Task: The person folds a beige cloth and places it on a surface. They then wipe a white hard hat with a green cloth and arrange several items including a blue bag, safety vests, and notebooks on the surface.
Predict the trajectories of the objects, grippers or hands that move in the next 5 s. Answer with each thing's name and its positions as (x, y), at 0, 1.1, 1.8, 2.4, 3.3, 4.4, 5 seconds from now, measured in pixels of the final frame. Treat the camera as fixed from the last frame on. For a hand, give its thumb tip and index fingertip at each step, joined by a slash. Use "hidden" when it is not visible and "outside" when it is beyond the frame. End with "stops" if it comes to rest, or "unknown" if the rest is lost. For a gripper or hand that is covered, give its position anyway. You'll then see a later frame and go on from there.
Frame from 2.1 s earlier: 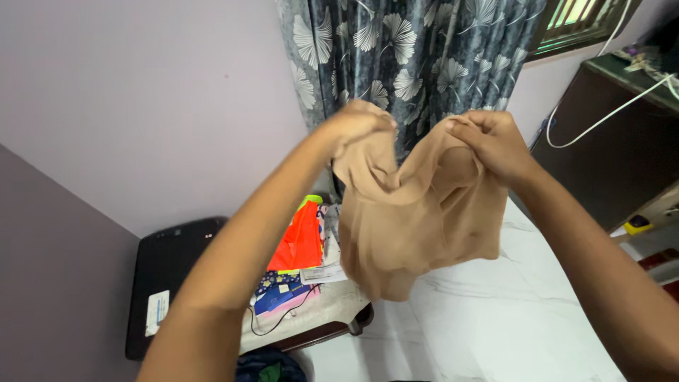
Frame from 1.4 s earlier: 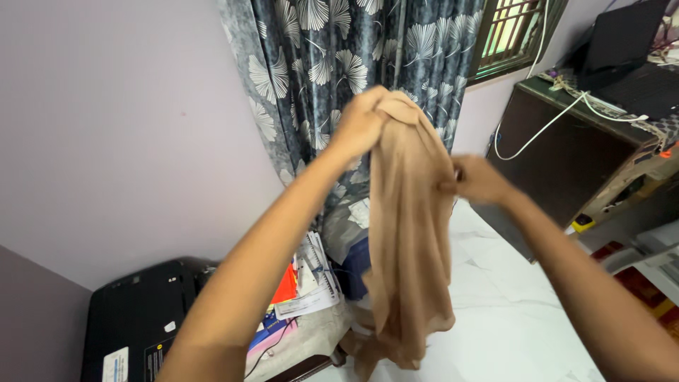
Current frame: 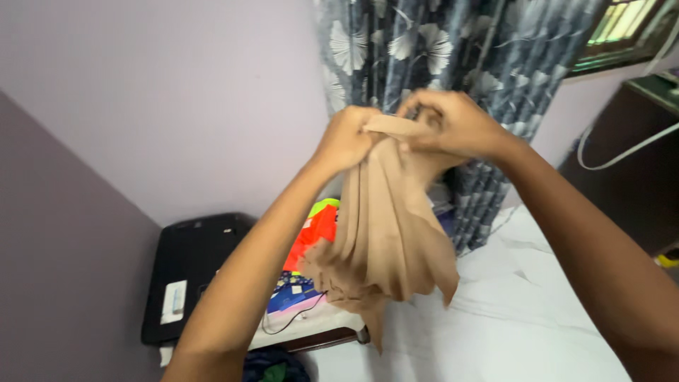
beige cloth: (384, 218) (322, 232) (268, 229) (238, 242) (254, 273) (300, 251) (283, 216)
left hand: (384, 129)/(385, 124) (286, 128)/(282, 132) (158, 111)/(165, 121) (102, 117)/(115, 120) (2, 218)/(13, 226) (265, 154)/(253, 147) (249, 77)/(230, 78)
right hand: (405, 148)/(403, 126) (307, 165)/(305, 145) (323, 247)/(330, 242) (315, 272)/(319, 265) (324, 198)/(321, 200) (315, 234)/(312, 223) (335, 257)/(330, 242)

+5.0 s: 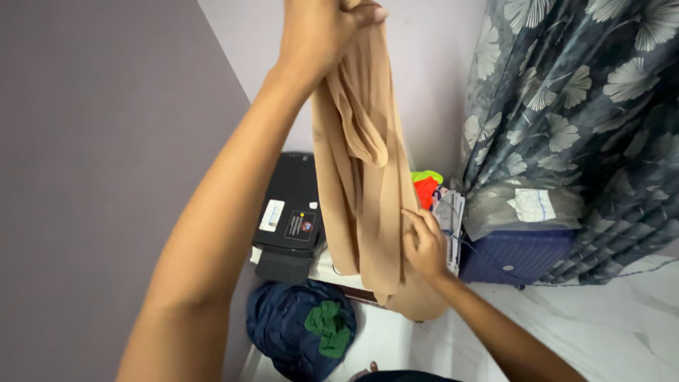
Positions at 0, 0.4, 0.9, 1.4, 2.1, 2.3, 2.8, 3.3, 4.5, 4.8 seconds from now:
beige cloth: (369, 175) (380, 176) (351, 173) (334, 193) (321, 209) (323, 208) (376, 239) (420, 245) (406, 259) (374, 245)
left hand: (381, 12)/(359, 10) (391, 11)/(372, 13) unknown
right hand: (407, 230)/(407, 213) (414, 213)/(426, 201) (420, 232)/(421, 231) (436, 242)/(429, 241) (473, 231)/(469, 224) (487, 230)/(483, 212) (586, 240)/(568, 230) (600, 257)/(582, 251) (450, 229)/(459, 187) (410, 262)/(408, 249)

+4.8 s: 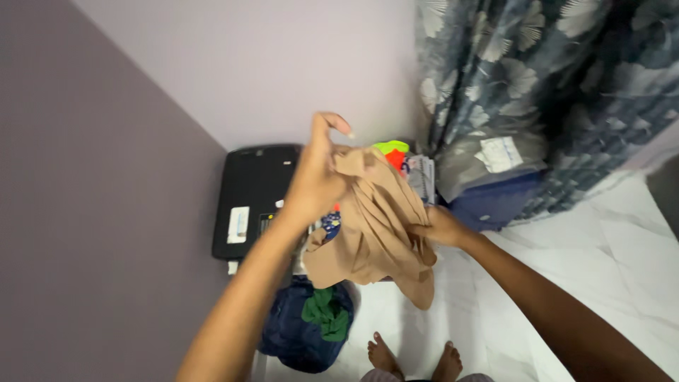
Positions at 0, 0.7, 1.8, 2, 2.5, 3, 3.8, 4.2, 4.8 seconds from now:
beige cloth: (373, 223) (256, 229) (131, 277) (119, 290) (149, 304) (171, 304) (283, 288) (281, 277) (264, 265)
left hand: (370, 167)/(345, 135) (15, 232)/(14, 211) outside outside outside outside outside (212, 355)/(193, 367) (193, 378)/(192, 381)
right hand: (411, 228)/(406, 214) (323, 130)/(322, 117) (195, 72)/(206, 82) (152, 73)/(157, 88) (125, 116)/(107, 129) (175, 146)/(165, 155) (336, 219)/(335, 213) (263, 200)/(260, 195) (262, 173)/(261, 172)

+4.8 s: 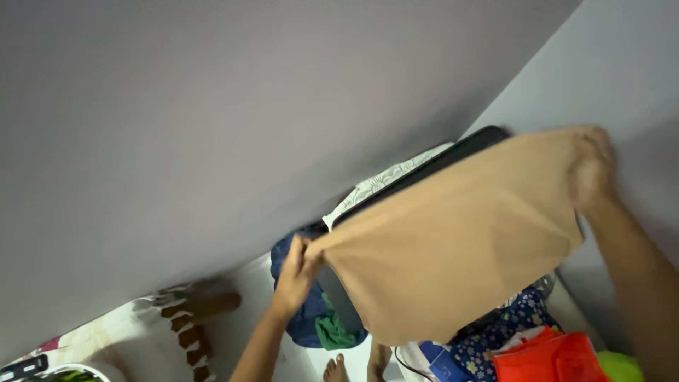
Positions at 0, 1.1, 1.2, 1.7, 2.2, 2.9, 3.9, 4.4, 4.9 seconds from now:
beige cloth: (456, 239) (439, 289) (443, 294) (436, 251) (466, 260) (474, 254) (500, 208) (474, 198) (479, 191)
left hand: (316, 250)/(313, 250) (317, 320)/(326, 304) (306, 306)/(310, 288) (289, 251)/(288, 240) (387, 254)/(372, 221) (389, 248)/(376, 217) (459, 301)/(463, 244) (485, 291)/(487, 239) (500, 284)/(499, 231)
right hand: (571, 139)/(569, 134) (590, 154)/(582, 141) (575, 153)/(571, 139) (519, 131)/(528, 108) (574, 215)/(579, 215) (625, 265)/(639, 251) (458, 341)/(475, 314) (569, 215)/(604, 202) (595, 191)/(601, 186)

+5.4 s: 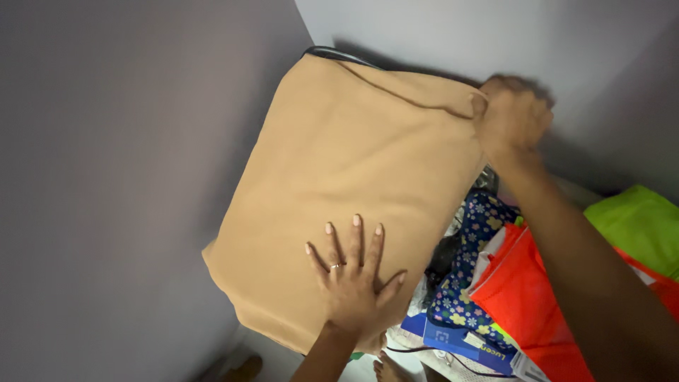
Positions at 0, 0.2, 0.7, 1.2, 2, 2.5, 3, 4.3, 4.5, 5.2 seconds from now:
beige cloth: (345, 191) (354, 195) (372, 192) (361, 195) (367, 205) (362, 202) (352, 195) (337, 199) (330, 208) (370, 257)
left hand: (399, 267)/(375, 222) (360, 189)/(335, 157) (331, 38)/(319, 26) (329, 49)/(313, 54) (318, 62)/(308, 41) (325, 49)/(335, 33) (307, 66)/(301, 47) (270, 70)/(254, 59) (246, 223)/(217, 203) (191, 338)/(186, 318)
right hand: (473, 101)/(485, 97) (470, 96)/(485, 83) (484, 79)/(490, 81) (490, 80)/(497, 69) (372, 96)/(373, 73) (372, 93)/(381, 82) (377, 96)/(387, 81) (383, 56)/(380, 45) (347, 71)/(343, 59) (365, 164)/(365, 131)

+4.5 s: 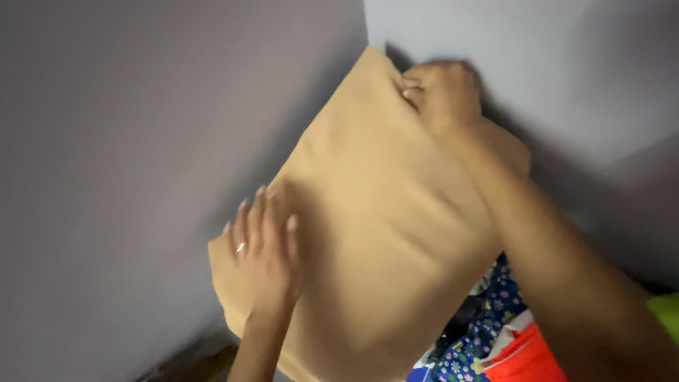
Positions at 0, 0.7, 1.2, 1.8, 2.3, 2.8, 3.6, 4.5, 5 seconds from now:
beige cloth: (366, 218) (394, 279) (382, 276) (365, 276) (363, 275) (376, 284) stops
blue backpack: hidden outside outside outside outside outside (307, 335) (291, 372) outside
left hand: (290, 219)/(266, 194) (216, 319)/(213, 298) (239, 299)/(238, 297) (243, 351)/(223, 337) (244, 380)/(222, 362) outside (284, 333)/(275, 323) outside/(268, 375) outside
right hand: (411, 87)/(410, 76) (415, 181)/(421, 149) (337, 259)/(341, 214) (345, 366)/(355, 327) (372, 356)/(387, 325) outside outside/(350, 375) (334, 372)/(340, 339) outside

